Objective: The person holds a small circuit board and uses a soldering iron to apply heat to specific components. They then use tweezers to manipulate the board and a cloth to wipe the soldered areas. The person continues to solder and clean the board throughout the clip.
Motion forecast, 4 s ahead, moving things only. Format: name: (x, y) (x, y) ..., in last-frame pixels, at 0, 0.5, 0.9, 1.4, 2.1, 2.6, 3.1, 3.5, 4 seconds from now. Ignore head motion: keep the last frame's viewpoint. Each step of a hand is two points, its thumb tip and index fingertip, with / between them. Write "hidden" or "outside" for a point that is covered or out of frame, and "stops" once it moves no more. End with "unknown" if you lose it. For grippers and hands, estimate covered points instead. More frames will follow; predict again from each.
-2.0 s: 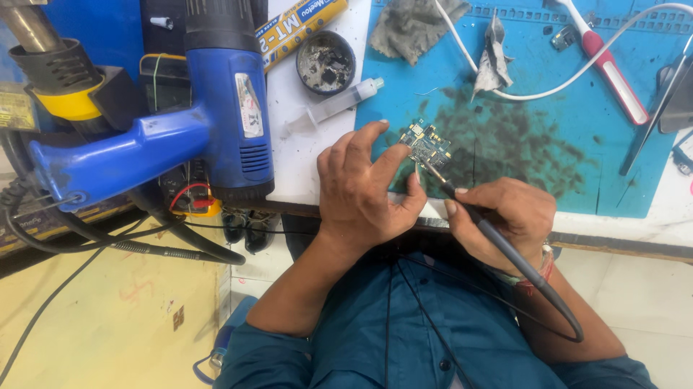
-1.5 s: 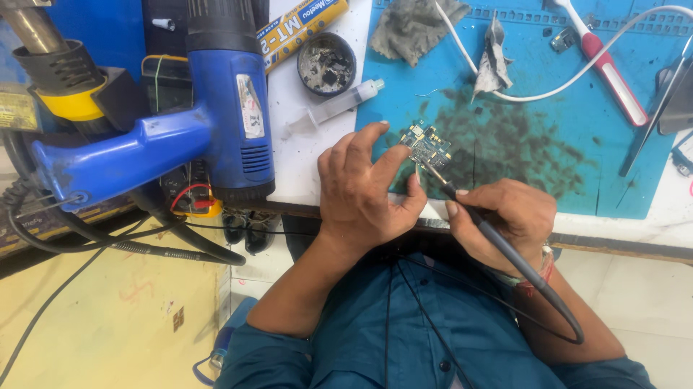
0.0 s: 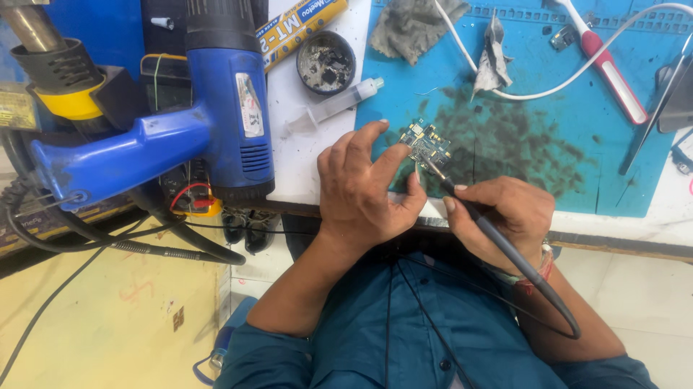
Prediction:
small green circuit board: (426, 145) (435, 153) (429, 161) (430, 155) stops
soldering iron with dark grey handle: (483, 224) (519, 220) (526, 228) (494, 229) (485, 224) stops
left hand: (412, 175)/(404, 147) (409, 186)/(431, 131) (422, 183)/(426, 138) (424, 180)/(413, 139) (422, 181)/(414, 157) stops
right hand: (449, 199)/(463, 191) (493, 192)/(506, 187) (498, 191)/(510, 189) (464, 201)/(480, 196) (459, 203)/(475, 197) stops

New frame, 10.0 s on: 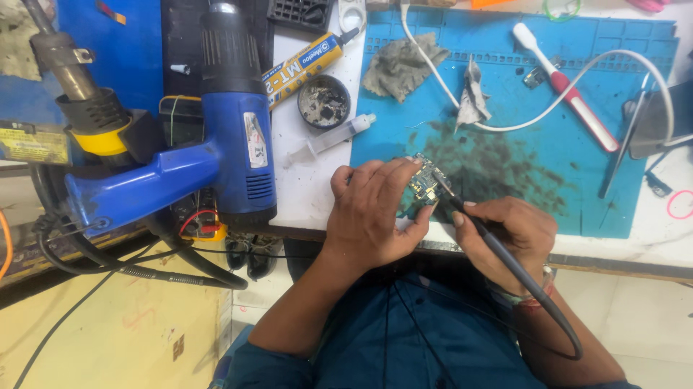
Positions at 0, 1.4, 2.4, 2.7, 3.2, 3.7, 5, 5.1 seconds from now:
small green circuit board: (427, 182) (399, 281) (424, 191) (424, 191) (424, 189) stops
soldering iron with dark grey handle: (487, 238) (457, 327) (485, 248) stops
left hand: (426, 208)/(414, 160) (401, 301)/(389, 258) (425, 216)/(413, 171) stops
right hand: (457, 215)/(472, 207) (424, 302)/(431, 293) (458, 226)/(469, 217) stops

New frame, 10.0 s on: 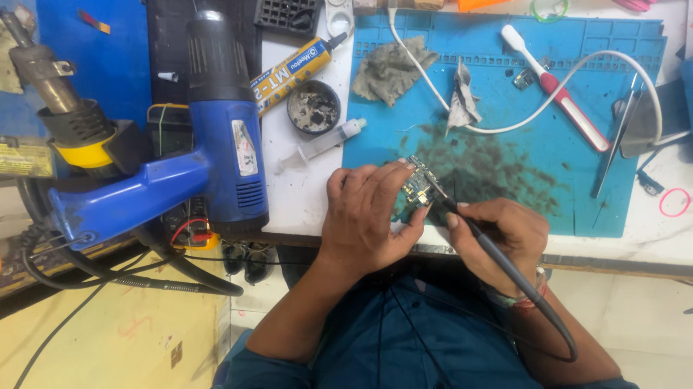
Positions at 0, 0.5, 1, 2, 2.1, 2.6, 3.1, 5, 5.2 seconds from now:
soldering iron with dark grey handle: (482, 238) (480, 244) (480, 243) (480, 244) (481, 244) (481, 251) (486, 254) (501, 292) (386, 66)
left hand: (420, 209)/(408, 165) (420, 210)/(408, 168) (420, 211)/(406, 167) (421, 210)/(407, 167) (421, 210)/(407, 167) (421, 211)/(408, 170) (421, 213)/(409, 170) (417, 229)/(406, 193) (393, 291)/(396, 255)
right hand: (451, 217)/(465, 209) (449, 220)/(462, 213) (448, 221)/(461, 212) (450, 218)/(462, 210) (449, 220)/(462, 211) (451, 222)/(463, 214) (452, 221)/(464, 213) (453, 216)/(474, 206) (361, 49)/(377, 35)

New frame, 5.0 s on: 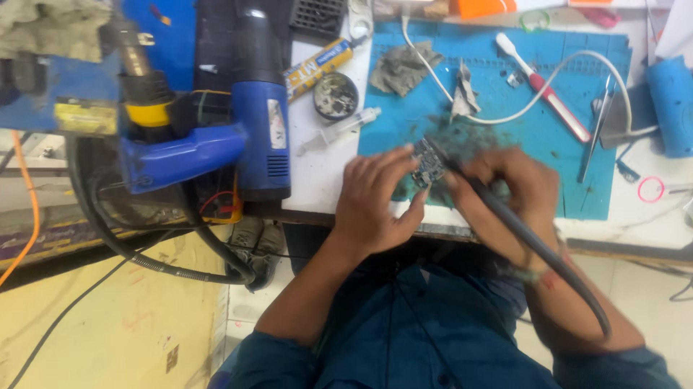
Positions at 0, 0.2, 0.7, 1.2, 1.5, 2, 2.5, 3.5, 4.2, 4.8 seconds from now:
soldering iron with dark grey handle: (493, 202) (404, 30) (347, 16) (290, 2) (290, 2) hidden hidden hidden hidden hidden
small narrow grey cloth scrap: (465, 94) (465, 94) (465, 94) (465, 94) (465, 94) (465, 94) (465, 94) (444, 204) (443, 198) (444, 192)
long metal tweezers: (594, 129) (594, 129) (594, 129) (594, 129) (594, 129) (594, 129) (594, 129) (594, 129) (571, 210) (542, 203)
left hand: (421, 196)/(412, 160) (403, 245)/(404, 212) (320, 228)/(280, 195) (375, 242)/(346, 224) (383, 210)/(362, 185) outside (389, 37)/outside (444, 209)/(449, 197) (450, 211)/(446, 199) (446, 218)/(436, 197)
right hand: (452, 175)/(470, 165) (380, 35)/(393, 25) unknown

